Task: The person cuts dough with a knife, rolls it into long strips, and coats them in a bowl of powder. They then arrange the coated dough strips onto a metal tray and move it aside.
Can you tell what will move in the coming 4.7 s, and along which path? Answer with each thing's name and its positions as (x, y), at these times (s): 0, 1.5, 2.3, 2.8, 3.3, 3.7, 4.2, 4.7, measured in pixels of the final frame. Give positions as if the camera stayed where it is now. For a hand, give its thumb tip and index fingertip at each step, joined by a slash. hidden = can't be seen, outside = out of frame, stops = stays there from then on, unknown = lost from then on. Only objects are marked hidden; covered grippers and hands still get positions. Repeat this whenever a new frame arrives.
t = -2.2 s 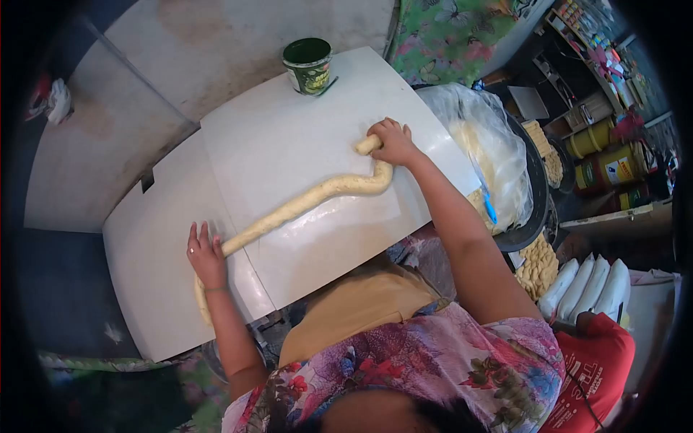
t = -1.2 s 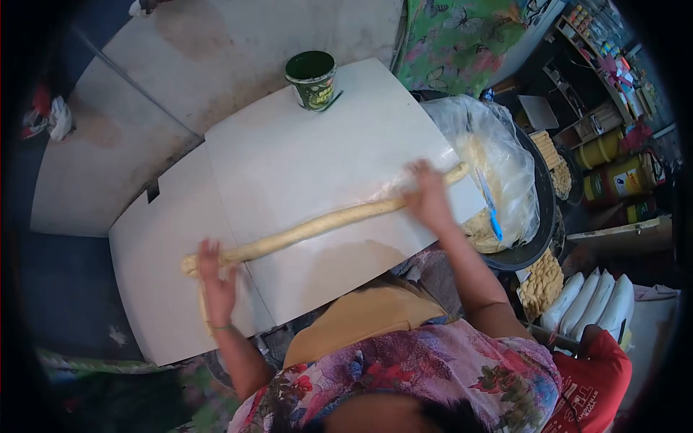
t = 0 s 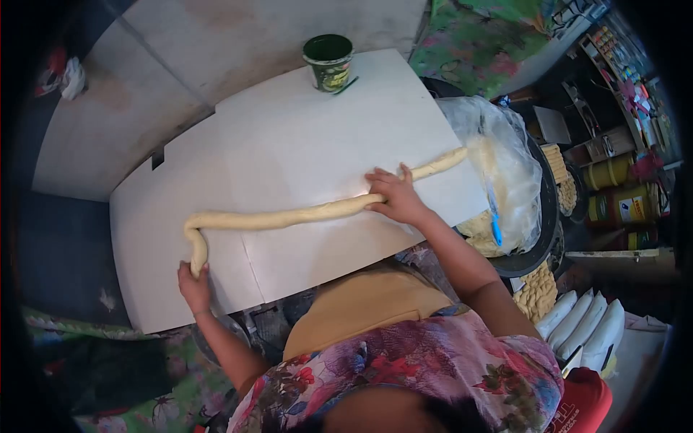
knife with blue handle: (494, 214) (494, 214) (494, 218) (475, 206) (503, 180) (517, 200) (507, 204) (527, 213)
clear plastic sheet: (500, 168) (500, 168) (500, 168) (500, 168) (519, 157) (536, 162) (536, 162) (518, 156)
left hand: (203, 267)/(189, 263) (531, 190)/(527, 190) (485, 164)/(472, 157) (484, 161)/(473, 150) (481, 161)/(471, 151) (481, 160)/(472, 152) (480, 156)/(472, 151) (476, 150)/(468, 146)
right hand: (369, 208)/(373, 192) (562, 208)/(568, 197) (492, 229)/(494, 225) (481, 213)/(478, 213) (502, 171)/(500, 172) (515, 197)/(514, 199) (506, 212)/(506, 205) (528, 223)/(525, 218)

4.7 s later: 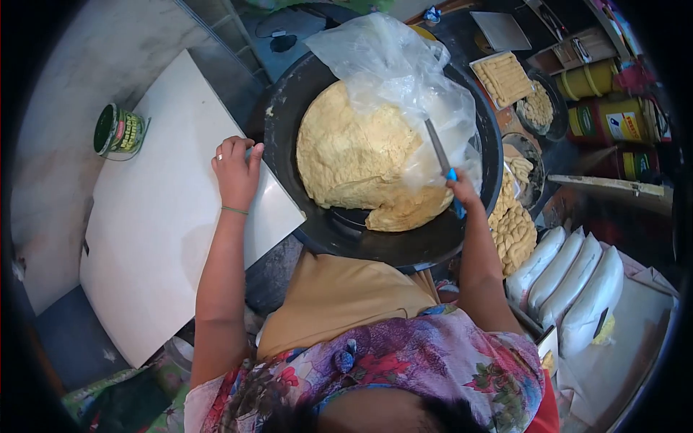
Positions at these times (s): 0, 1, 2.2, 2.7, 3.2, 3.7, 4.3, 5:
knife with blue handle: (446, 166) (410, 162) (370, 104) (333, 118) (403, 177) (328, 121) (402, 194) (333, 141)
cut chunk of dough: hidden hidden hidden (326, 165) (335, 161) (333, 171) (336, 175) (343, 189)
left hand: (261, 147)/(252, 145) (315, 116)/(302, 122) (324, 116)/(319, 131) (341, 149)/(330, 153) (332, 111)/(299, 114) (336, 159)/(327, 156) (341, 174)/(317, 165) (349, 199)/(339, 189)
right hand: (446, 183)/(443, 174) (421, 197)/(422, 189) (379, 121)/(372, 109) (355, 137)/(343, 125) (431, 208)/(425, 188) (355, 130)/(338, 122) (436, 220)/(421, 202) (361, 151)/(342, 141)

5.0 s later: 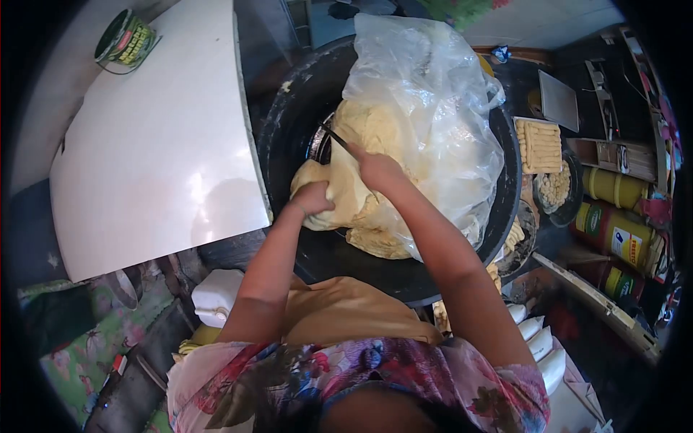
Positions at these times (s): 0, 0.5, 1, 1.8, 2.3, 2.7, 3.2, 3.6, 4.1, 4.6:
knife with blue handle: (342, 144) (395, 235) (191, 184) (90, 264) stops
cut chunk of dough: (330, 195) (314, 202) (153, 355) hidden hidden hidden hidden hidden hidden hidden
left hand: (332, 207)/(328, 191) (323, 261)/(319, 233) (126, 311)/(114, 301) (114, 370)/(111, 364) (100, 349)/(101, 348) (104, 351)/(104, 348) (113, 347)/(112, 342) (112, 341)/(111, 335) (113, 345)/(113, 340) (108, 351)/(109, 330)
right hand: (368, 164)/(353, 144) (402, 246)/(392, 219) (205, 232)/(210, 181) (85, 266)/(89, 260) stops

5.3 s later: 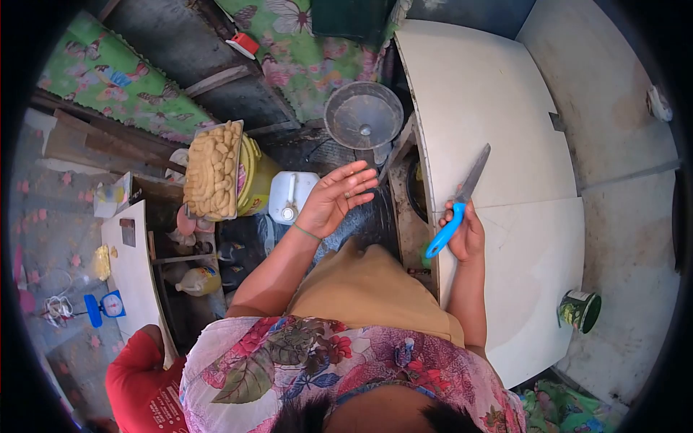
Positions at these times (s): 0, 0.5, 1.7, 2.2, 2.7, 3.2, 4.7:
left hand: (352, 177)/(363, 164) (341, 192)/(342, 177) (317, 178)/(338, 184) (324, 179)/(341, 182) (296, 159)/(337, 157) (300, 158)/(339, 158) (449, 137)/(441, 111)

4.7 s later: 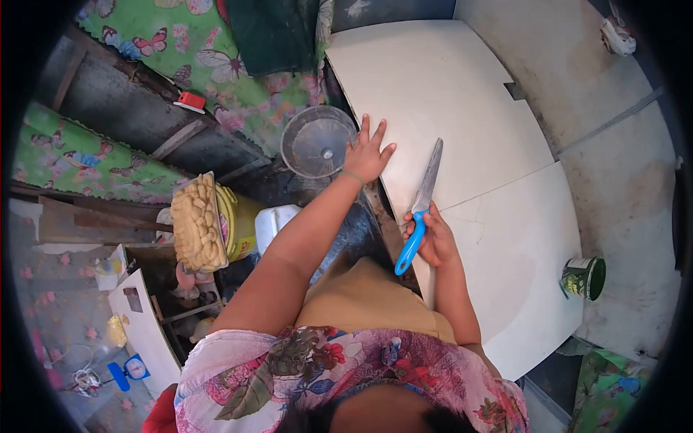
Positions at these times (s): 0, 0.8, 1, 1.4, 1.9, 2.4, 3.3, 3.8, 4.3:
knife with blue handle: (420, 209) (427, 211) (447, 227) (485, 359) (443, 431) outside outside (461, 416) outside
cut chunk of dough: hidden hidden hidden (437, 404) (437, 404) (445, 387) (441, 381) (442, 388) (424, 373)
left hand: (395, 146)/(382, 122) (394, 147)/(381, 120) (392, 147)/(380, 118) (391, 146)/(382, 119) (442, 282)/(445, 251) (470, 392)/(476, 383) (430, 400)/(437, 393) (468, 393)/(475, 379) (454, 386)/(449, 368)
right hand: (425, 213)/(419, 198) (427, 214)/(420, 200) (429, 224)/(429, 207) (455, 362)/(466, 345) (438, 421)/(440, 420) (416, 423)/(419, 420) (426, 432)/(429, 428) (436, 406)/(449, 396) outside/(440, 427)

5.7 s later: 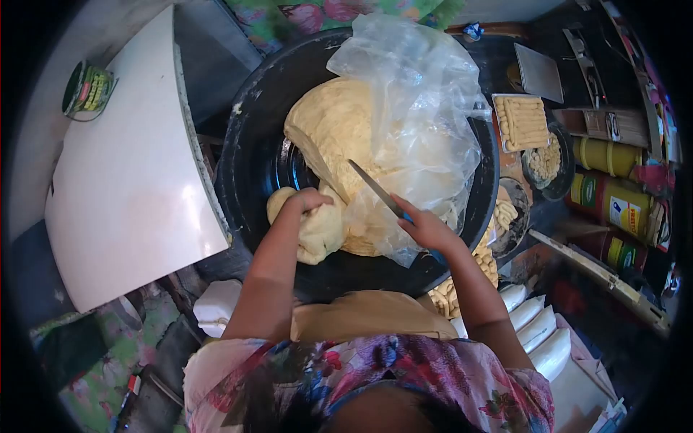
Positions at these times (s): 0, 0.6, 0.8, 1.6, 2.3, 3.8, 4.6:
knife with blue handle: (393, 206) (381, 255) (379, 251) (424, 229) (424, 229) (373, 209) (372, 250)
cut chunk of dough: (312, 224) (315, 240) (313, 235) (336, 210) (374, 202) (291, 241) (274, 253)
left hand: (335, 205)/(320, 205) (314, 297)/(315, 281) (314, 283)/(315, 265) (373, 231)/(360, 226) (380, 235)/(359, 223) (338, 239)/(362, 233) (368, 252)/(358, 223)
right hand: (402, 222)/(395, 193) (398, 265)/(388, 244) (400, 266)/(390, 234) (341, 208)/(344, 191) (363, 207)/(361, 197) (393, 236)/(387, 206) (396, 275)/(386, 251)

